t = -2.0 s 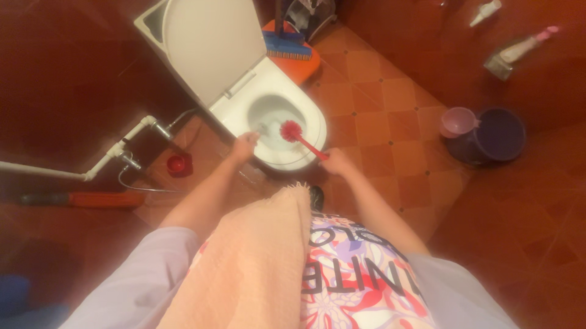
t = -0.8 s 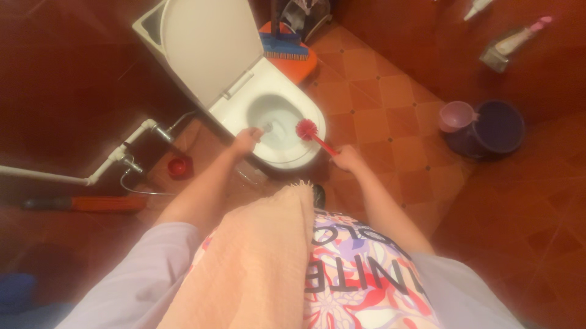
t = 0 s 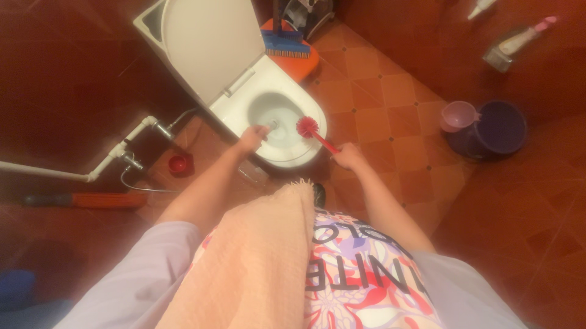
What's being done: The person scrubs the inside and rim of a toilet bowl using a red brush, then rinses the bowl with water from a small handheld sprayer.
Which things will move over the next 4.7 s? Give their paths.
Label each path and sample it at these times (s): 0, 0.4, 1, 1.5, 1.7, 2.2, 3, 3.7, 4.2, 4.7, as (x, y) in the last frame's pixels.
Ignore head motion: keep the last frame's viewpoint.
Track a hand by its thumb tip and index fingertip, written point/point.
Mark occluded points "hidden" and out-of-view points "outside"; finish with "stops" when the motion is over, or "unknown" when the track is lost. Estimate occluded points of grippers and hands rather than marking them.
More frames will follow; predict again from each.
red toilet brush: (320, 138) (320, 138) (303, 136) (296, 135) (296, 134) (301, 136) (309, 133) stops
chrome handheld sprayer: (270, 127) (270, 127) (272, 128) (270, 124) (276, 125) (273, 122) (254, 116) (244, 119) (243, 114) (246, 118)
left hand: (268, 128)/(267, 133) (269, 129)/(267, 134) (269, 128)/(269, 133) (269, 124)/(268, 129) (275, 124)/(274, 130) (273, 122)/(271, 129) (253, 111)/(256, 127) (233, 117)/(232, 123) (227, 110)/(234, 123) (238, 119)/(236, 123)
right hand: (333, 158)/(334, 154) (333, 158)/(335, 156) (320, 158)/(321, 153) (315, 154)/(313, 151) (315, 155)/(314, 152) (317, 157)/(318, 154) (324, 156)/(327, 150) stops

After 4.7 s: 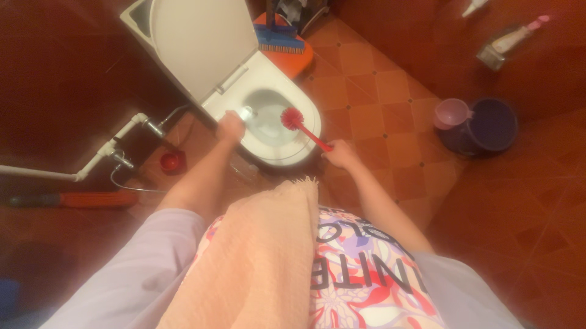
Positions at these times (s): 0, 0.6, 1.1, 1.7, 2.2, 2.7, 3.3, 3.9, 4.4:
red toilet brush: (308, 133) (308, 133) (309, 132) (309, 133) (308, 133) (307, 133) (308, 133) (308, 133) (296, 128)
left hand: (236, 116)/(234, 120) (230, 108)/(233, 121) (236, 111)/(237, 123) (242, 120)/(239, 123) (237, 116)/(237, 124) (235, 112)/(236, 124) (233, 111)/(235, 124) (233, 110)/(234, 125) (225, 111)/(227, 121)

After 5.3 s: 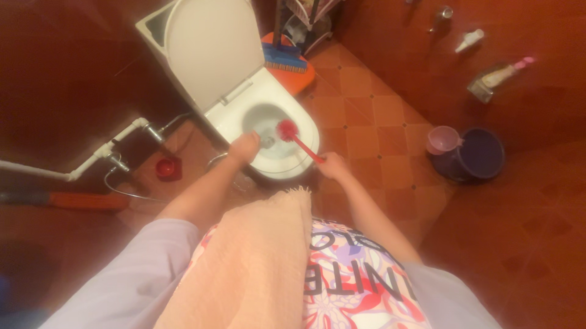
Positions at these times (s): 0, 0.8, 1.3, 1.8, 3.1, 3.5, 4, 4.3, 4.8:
red toilet brush: (301, 145) (315, 146) (315, 147) (309, 146) (329, 136) (339, 139) (330, 139) (319, 139) (316, 143)
chrome handheld sprayer: (264, 142) (248, 131) (254, 138) (237, 132) (278, 164) (277, 133) (235, 128) (254, 145) (258, 146)
left hand: (254, 141)/(252, 140) (246, 134)/(241, 133) (245, 138)/(244, 137) (231, 123)/(230, 135) (267, 160)/(267, 158) (267, 133)/(264, 134) (225, 123)/(227, 135) (245, 141)/(243, 140) (249, 144)/(247, 138)
right hand: (315, 167)/(317, 161) (327, 171)/(330, 163) (328, 172)/(331, 165) (323, 171)/(324, 164) (341, 161)/(343, 156) (349, 165)/(351, 160) (341, 164)/(344, 159) (333, 163)/(336, 157) (331, 166)/(333, 161)

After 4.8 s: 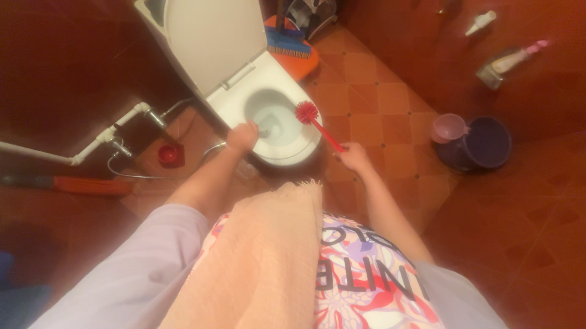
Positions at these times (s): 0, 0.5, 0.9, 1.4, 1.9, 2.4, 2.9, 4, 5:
red toilet brush: (321, 130) (321, 131) (320, 133) (321, 132) (322, 132) (322, 132) (298, 132) (305, 134) (335, 106)
chrome handheld sprayer: (262, 133) (262, 130) (261, 132) (257, 132) (253, 117) (260, 131) (270, 124) (268, 126) (277, 124)
left hand: (252, 130)/(250, 124) (253, 130)/(250, 130) (252, 130)/(250, 128) (249, 128)/(246, 132) (241, 112)/(244, 126) (250, 130)/(248, 131) (254, 128)/(252, 126) (256, 127)/(252, 118) (269, 126)/(267, 129)
right hand: (336, 154)/(338, 149) (336, 155)/(337, 150) (334, 156)/(336, 150) (336, 157)/(337, 151) (337, 157)/(338, 152) (335, 156)/(337, 151) (314, 154)/(313, 150) (319, 157)/(319, 155) (318, 137)/(318, 138)

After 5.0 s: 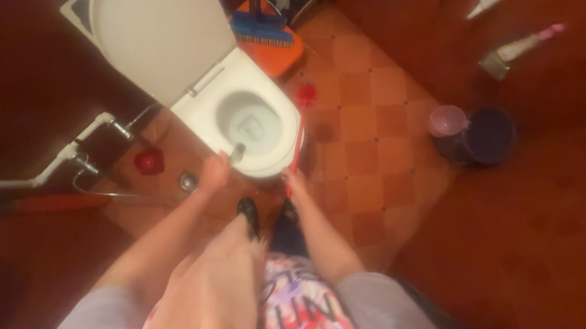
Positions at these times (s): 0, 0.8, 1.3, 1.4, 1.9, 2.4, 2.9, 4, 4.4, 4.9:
red toilet brush: (300, 131) (308, 128) (308, 108) (301, 95) outside outside outside (182, 44) (142, 79) (166, 77)
chrome handheld sprayer: (235, 154) (234, 150) (209, 153) (201, 153) (163, 140) (147, 127) (153, 133) (144, 140) (137, 142) (145, 142)
white toilet seat: (245, 118) (251, 118) (248, 111) (244, 106) (192, 53) (164, 31) (170, 42) stops
left hand: (226, 158)/(224, 161) (225, 153)/(224, 154) (197, 153)/(204, 168) (187, 153)/(196, 168) (148, 142)/(160, 155) (133, 132)/(147, 143) (137, 133)/(145, 138) (125, 141)/(142, 150) (118, 143)/(133, 153) (126, 145)/(143, 154)
right hand: (283, 167)/(283, 166) (284, 141)/(286, 141) (279, 134)/(283, 133) (270, 123)/(275, 118) (166, 11)/(172, 12) outside (151, 22)/(155, 15) (191, 79)/(187, 71) (170, 116)/(166, 97) (182, 106)/(178, 92)

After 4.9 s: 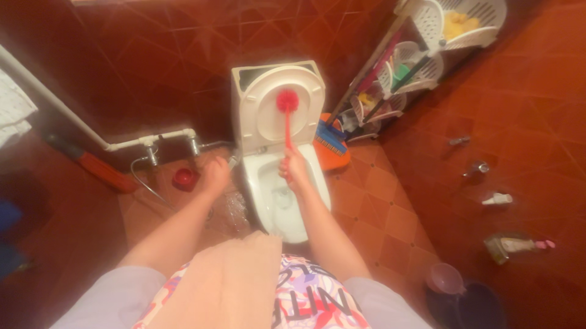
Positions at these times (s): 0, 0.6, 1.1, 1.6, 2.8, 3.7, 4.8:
red toilet brush: (287, 129) (281, 128) (254, 134) (268, 166) (320, 173) (330, 199) (351, 215)
chrome handheld sprayer: (233, 162) (218, 165) (219, 164) (222, 168) (271, 106) (266, 145) (292, 152)
left hand: (220, 157)/(223, 169) (204, 162)/(208, 175) (210, 162)/(210, 169) (214, 163)/(211, 167) (262, 102)/(258, 109) (258, 140)/(254, 141) (281, 147)/(279, 148)
right hand: (286, 152)/(286, 142) (276, 151)/(274, 145) (260, 172)/(261, 158) (273, 175)/(270, 174) (322, 193)/(321, 181) (332, 220)/(332, 208) (351, 235)/(354, 225)

